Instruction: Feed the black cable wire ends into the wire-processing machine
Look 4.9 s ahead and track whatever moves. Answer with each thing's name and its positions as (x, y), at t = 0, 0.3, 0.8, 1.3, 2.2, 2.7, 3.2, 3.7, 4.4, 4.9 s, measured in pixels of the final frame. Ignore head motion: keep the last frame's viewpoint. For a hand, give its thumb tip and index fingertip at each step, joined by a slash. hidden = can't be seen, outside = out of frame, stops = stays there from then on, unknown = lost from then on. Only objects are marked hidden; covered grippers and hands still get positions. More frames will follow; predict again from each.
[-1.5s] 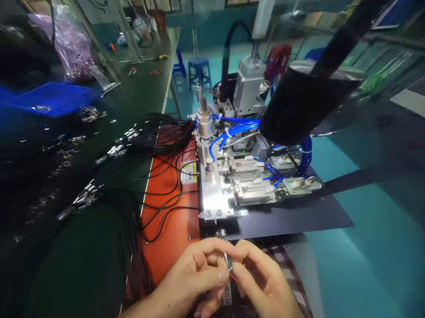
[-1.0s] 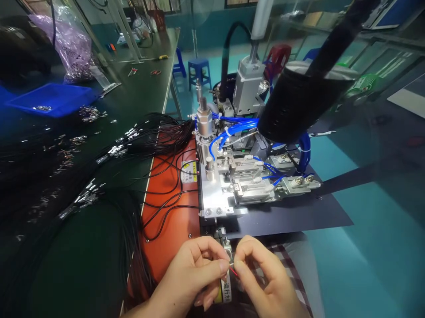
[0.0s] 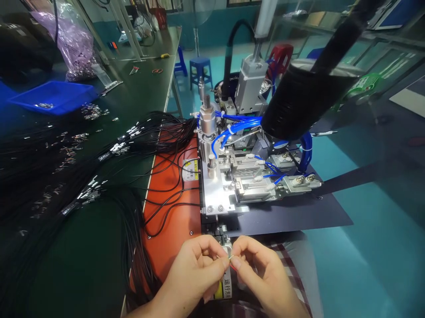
left hand: (236, 255)/(224, 262) (235, 250)/(224, 259) (233, 251)/(225, 260) (235, 252)/(226, 262) (236, 259)/(227, 265) (236, 259)/(227, 263) (236, 257)/(227, 263) (237, 256)/(228, 264) (235, 254)/(226, 264) (238, 260)/(229, 269)

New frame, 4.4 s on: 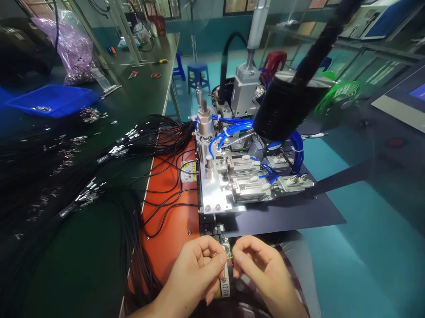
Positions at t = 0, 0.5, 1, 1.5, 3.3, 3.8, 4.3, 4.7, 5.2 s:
black cable with colored wire ends: (226, 258) (226, 259) (225, 253) (219, 229) (252, 290) (246, 288) (241, 286) (239, 265) (237, 264)
left hand: (232, 252)/(224, 261) (235, 256)/(227, 266) (226, 250)/(226, 257) (209, 233)/(221, 228) outside/(262, 311) unknown
right hand: (233, 248)/(235, 259) (229, 257)/(230, 263) (235, 235)/(240, 250) (229, 221)/(232, 233) unknown

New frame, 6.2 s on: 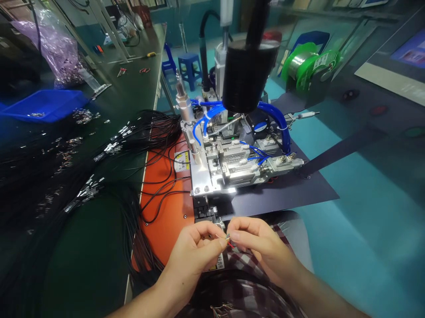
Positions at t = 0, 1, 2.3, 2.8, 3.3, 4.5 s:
black cable with colored wire ends: (225, 239) (226, 241) (228, 247) (228, 246) (227, 245) (237, 270)
left hand: (227, 239)/(225, 246) (229, 241)/(225, 246) (235, 246)/(228, 252) (234, 245)/(227, 252) (234, 244)/(227, 251) (243, 276)/(237, 270)
right hand: (229, 234)/(235, 243) (228, 239)/(231, 244) (231, 246)/(232, 247) (230, 245)/(233, 248) (231, 245)/(232, 246) (240, 261)/(240, 273)

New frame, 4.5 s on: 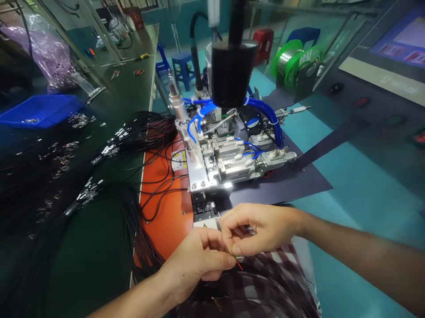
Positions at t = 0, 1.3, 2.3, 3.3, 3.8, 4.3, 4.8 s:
black cable with colored wire ends: (234, 258) (213, 217) (203, 209) (209, 206) stops
left hand: (239, 263)/(233, 258) (214, 210)/(212, 220) (198, 210)/(205, 212) (199, 212)/(210, 204) (200, 213)/(209, 205) stops
right hand: (236, 249)/(236, 260) (219, 214)/(223, 227) (214, 200)/(218, 209) (215, 200)/(219, 208) (215, 201)/(218, 209) (216, 199)/(218, 206) (218, 202)/(217, 208)

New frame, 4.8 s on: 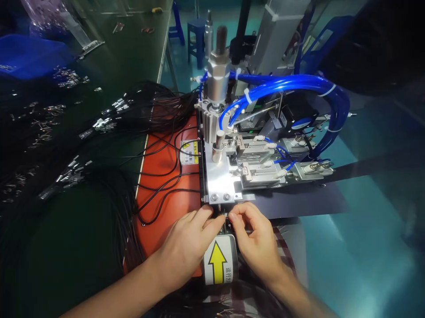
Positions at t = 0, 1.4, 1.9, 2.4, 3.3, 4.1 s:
black cable with colored wire ends: (223, 218) (221, 217) (221, 218) (221, 218) (220, 221) (209, 223)
left hand: (217, 229)/(225, 217) (207, 227)/(220, 219) (206, 227)/(221, 216) (207, 228)/(220, 219) (205, 229)/(220, 222) (182, 268)/(202, 236)

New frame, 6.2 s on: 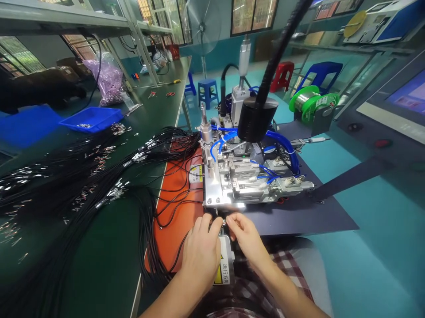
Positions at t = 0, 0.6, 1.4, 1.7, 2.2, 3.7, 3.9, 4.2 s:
black cable with colored wire ends: (221, 222) (204, 231) (200, 226) (200, 226) (189, 198) stops
pair of black cables: hidden hidden hidden hidden hidden (210, 247) (224, 256) (222, 258)
left hand: (211, 236)/(222, 223) (198, 257)/(201, 229) (184, 243)/(198, 225) (184, 244)/(197, 226) (188, 206)/(201, 201) (194, 244)/(200, 246) (213, 252)/(220, 259) (215, 253)/(216, 259)
right hand: (225, 217)/(228, 227) (224, 222)/(229, 227) (226, 217)/(228, 228) (240, 222)/(237, 234) (244, 239)/(248, 253) (244, 251)/(235, 246) (231, 287)/(233, 258) (238, 295)/(234, 290)

